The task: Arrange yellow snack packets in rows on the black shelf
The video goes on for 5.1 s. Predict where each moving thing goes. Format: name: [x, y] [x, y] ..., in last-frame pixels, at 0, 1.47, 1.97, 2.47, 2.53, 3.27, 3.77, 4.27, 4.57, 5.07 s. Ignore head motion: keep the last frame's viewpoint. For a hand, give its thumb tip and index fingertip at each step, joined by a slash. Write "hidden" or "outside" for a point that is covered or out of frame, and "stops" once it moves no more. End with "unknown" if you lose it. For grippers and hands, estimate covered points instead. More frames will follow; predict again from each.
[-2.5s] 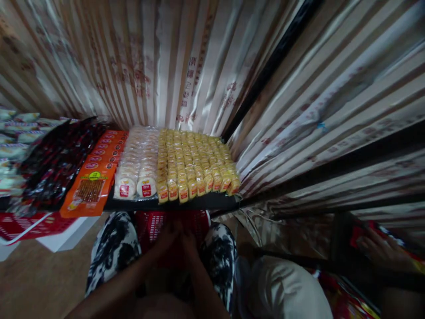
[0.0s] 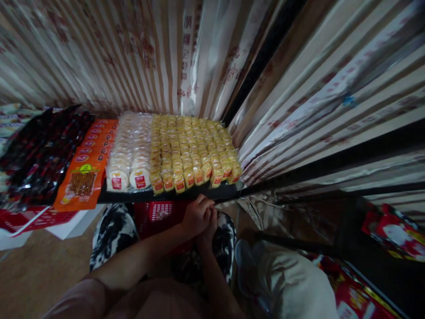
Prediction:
small yellow snack packet with red label: hidden hidden hidden [174, 225] [175, 223] [194, 217] [207, 209] [217, 197] [217, 195] [219, 186]
left hand: [207, 209]/[215, 207] [172, 223]/[172, 222] [166, 226]/[171, 223] [168, 223]/[166, 222] [167, 222]/[165, 221] [184, 218]/[181, 206] [204, 206]/[206, 196] [207, 184]/[209, 177] [207, 181]/[207, 173] [208, 182]/[209, 172]

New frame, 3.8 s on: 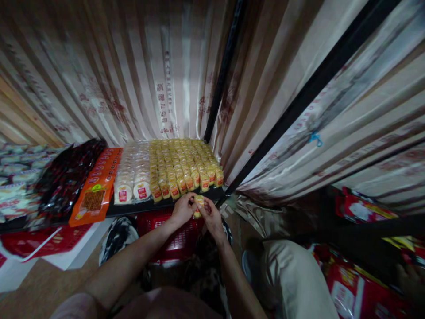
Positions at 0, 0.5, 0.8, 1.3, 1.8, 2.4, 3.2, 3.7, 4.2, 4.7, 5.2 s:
small yellow snack packet with red label: [199, 206] [206, 196] [206, 195] [207, 188] [206, 186] [197, 184] stops
left hand: [195, 203]/[197, 196] [195, 186]/[197, 180] [195, 183]/[195, 178] [197, 184]/[196, 176] [199, 193]/[201, 185] [172, 207]/[175, 197] [159, 200]/[154, 187] [156, 199]/[155, 187] [158, 195]/[154, 182] [162, 176]/[162, 166] [163, 178]/[163, 169]
right hand: [199, 205]/[200, 199] [205, 197]/[203, 190] [205, 195]/[203, 188] [207, 192]/[208, 182] [206, 193]/[207, 183] [191, 196]/[191, 187] [172, 191]/[179, 179] [159, 189]/[170, 175] [161, 184]/[171, 174] [163, 184]/[170, 173] [167, 186]/[172, 172]

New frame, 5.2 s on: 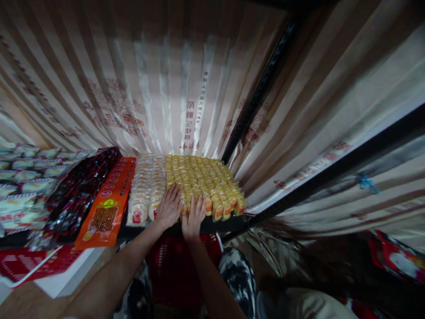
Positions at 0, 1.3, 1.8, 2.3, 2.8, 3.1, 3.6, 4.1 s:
left hand: [183, 202]/[182, 190] [182, 202]/[181, 187] [173, 219]/[174, 212] [172, 215]/[170, 203] [171, 217]/[171, 205] [171, 217]/[173, 212] [173, 218]/[175, 212] [184, 230]/[189, 224]
right hand: [186, 212]/[193, 197] [182, 217]/[188, 211] [181, 218]/[188, 210] [189, 221]/[188, 212] [171, 203]/[167, 194] [173, 198]/[169, 190] [187, 216]/[179, 208] [188, 209]/[180, 199]

